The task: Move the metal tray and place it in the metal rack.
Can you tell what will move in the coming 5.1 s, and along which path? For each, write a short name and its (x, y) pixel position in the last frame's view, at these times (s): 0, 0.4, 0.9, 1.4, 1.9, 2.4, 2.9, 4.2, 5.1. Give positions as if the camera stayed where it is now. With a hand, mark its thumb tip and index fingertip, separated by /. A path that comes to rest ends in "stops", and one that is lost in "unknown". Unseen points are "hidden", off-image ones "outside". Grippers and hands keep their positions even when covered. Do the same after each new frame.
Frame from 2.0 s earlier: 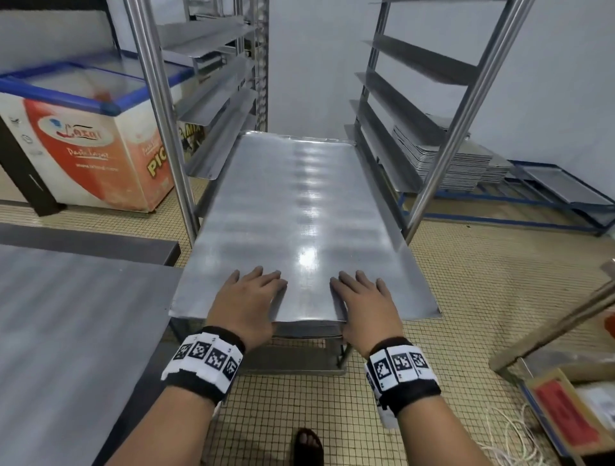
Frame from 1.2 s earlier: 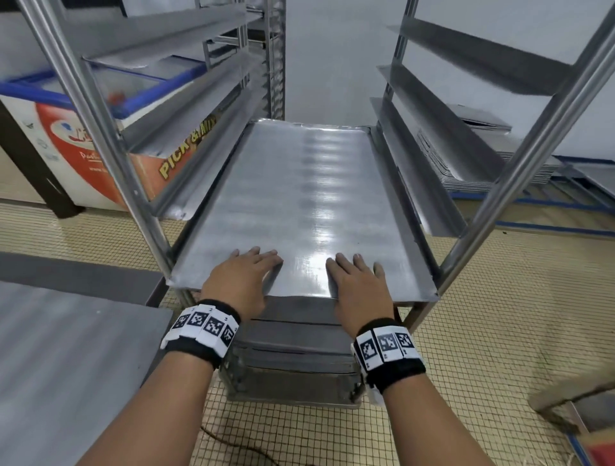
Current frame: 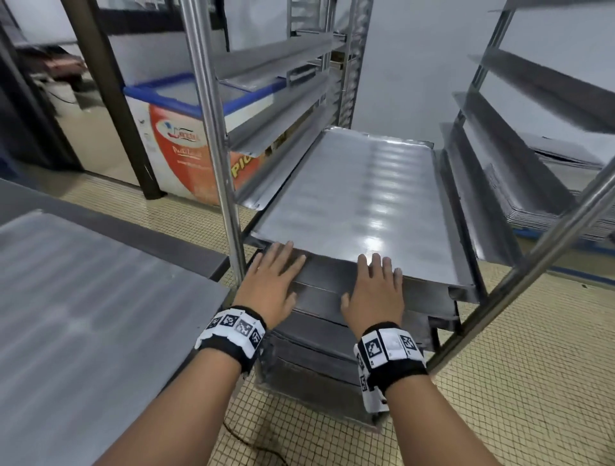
flat metal baking tray: (82, 331) (82, 331) (53, 343) (71, 366) (54, 407) outside outside hidden hidden
left hand: (295, 293)/(303, 252) (186, 338)/(177, 316) (135, 419)/(94, 404) outside outside unknown
right hand: (346, 290)/(364, 252) (267, 313)/(272, 284) (209, 325)/(209, 308) (196, 362)/(219, 309) (188, 393)/(205, 342) outside/(151, 433) outside unknown

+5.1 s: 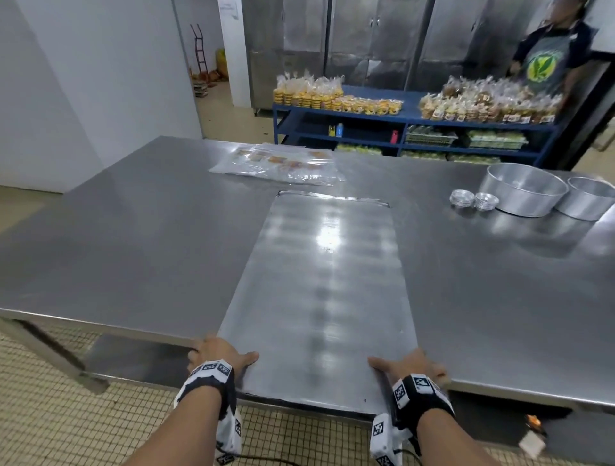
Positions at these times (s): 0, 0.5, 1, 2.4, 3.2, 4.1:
flat metal baking tray: (325, 283) (324, 297) (349, 358) (357, 359) (607, 434) hidden
left hand: (257, 352)/(206, 347) (258, 379)/(218, 371) outside/(222, 455) (292, 338)/(272, 345) (494, 334)/(464, 322) outside
right hand: (370, 363)/(415, 360) (373, 380)/(416, 370) outside/(463, 456) (424, 368)/(463, 400) outside unknown

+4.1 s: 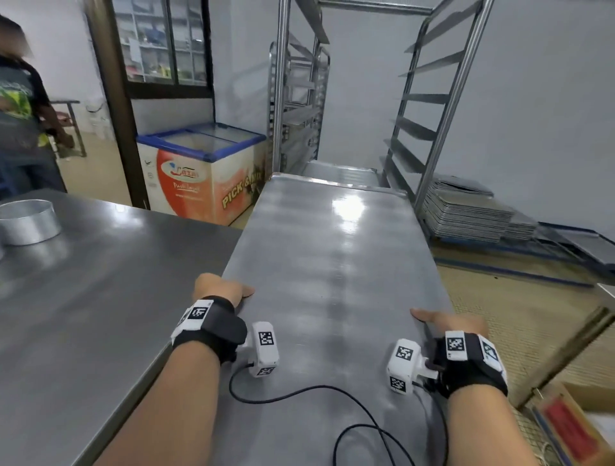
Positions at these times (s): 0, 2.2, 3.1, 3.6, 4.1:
flat metal baking tray: (336, 303) (347, 191) (345, 181) (348, 177) (349, 166)
left hand: (252, 290)/(235, 291) (312, 183)/(294, 180) (319, 231)/(327, 212) (316, 222)/(327, 204) (318, 206)/(328, 191)
right hand: (405, 310)/(428, 323) (383, 191)/(400, 196) (353, 243)/(360, 215) (366, 232)/(365, 219) (362, 212)/(360, 204)

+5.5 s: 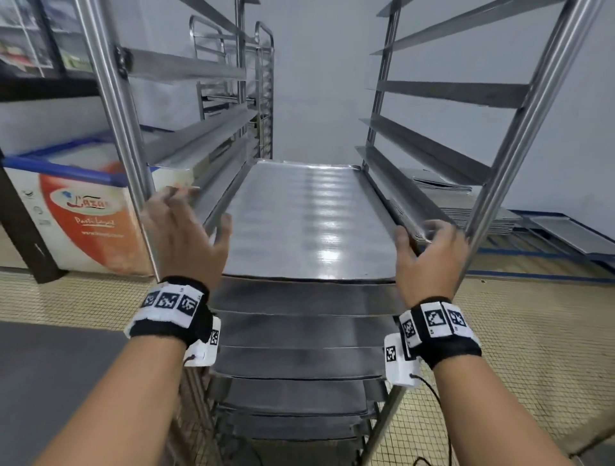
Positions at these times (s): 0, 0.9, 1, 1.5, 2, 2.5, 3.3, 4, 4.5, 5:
flat metal baking tray: (306, 297) (305, 263) (307, 255) (315, 219) (316, 197) (329, 183) (367, 168) (378, 158) (389, 152) (392, 146)
flat metal baking tray: (307, 213) (309, 194) (311, 190) (317, 168) (321, 157) (333, 146) (367, 139) (378, 131) (387, 129) (390, 126)
tall metal tray rack: (310, 207) (312, 181) (314, 177) (318, 158) (322, 152) (335, 142) (364, 135) (374, 129) (383, 125) (386, 124)
left hand: (225, 215)/(195, 196) (183, 162)/(167, 169) (188, 162)/(174, 163) (213, 145)/(202, 147) (238, 132)/(227, 134) (263, 128)/(255, 129) (310, 124)/(302, 123) (332, 121)/(325, 122) (344, 119)/(338, 120) (352, 116)/(346, 117)
right hand: (399, 226)/(423, 226) (456, 191)/(466, 197) (450, 186)/(460, 192) (421, 166)/(430, 169) (408, 155)/(416, 158) (413, 147)/(420, 149) (430, 137)/(434, 139) (433, 132)/(438, 133) (435, 129)/(438, 129) (434, 124)/(437, 125)

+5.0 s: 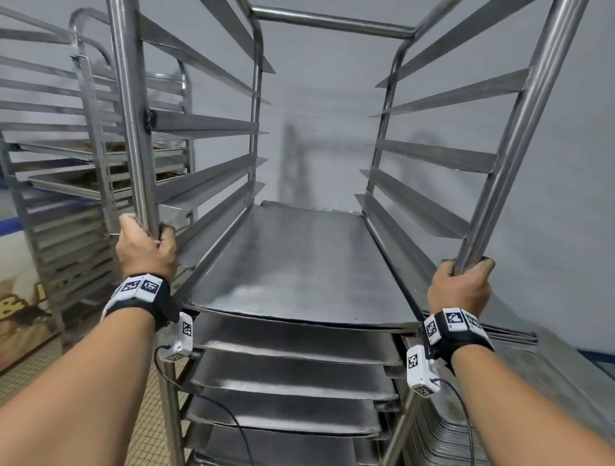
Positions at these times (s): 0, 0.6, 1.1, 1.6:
flat metal baking tray: (296, 342) (321, 272) (335, 249) (344, 234)
flat metal baking tray: (307, 258) (329, 218) (340, 205) (349, 197)
tall metal tray rack: (309, 238) (331, 204) (342, 194) (351, 187)
left hand: (160, 226)/(142, 228) (236, 199)/(223, 200) (264, 187)/(256, 188) (280, 183)/(273, 182)
right hand: (459, 264)/(470, 267) (439, 228)/(446, 230) (433, 213)/(440, 214) (430, 206)/(436, 207)

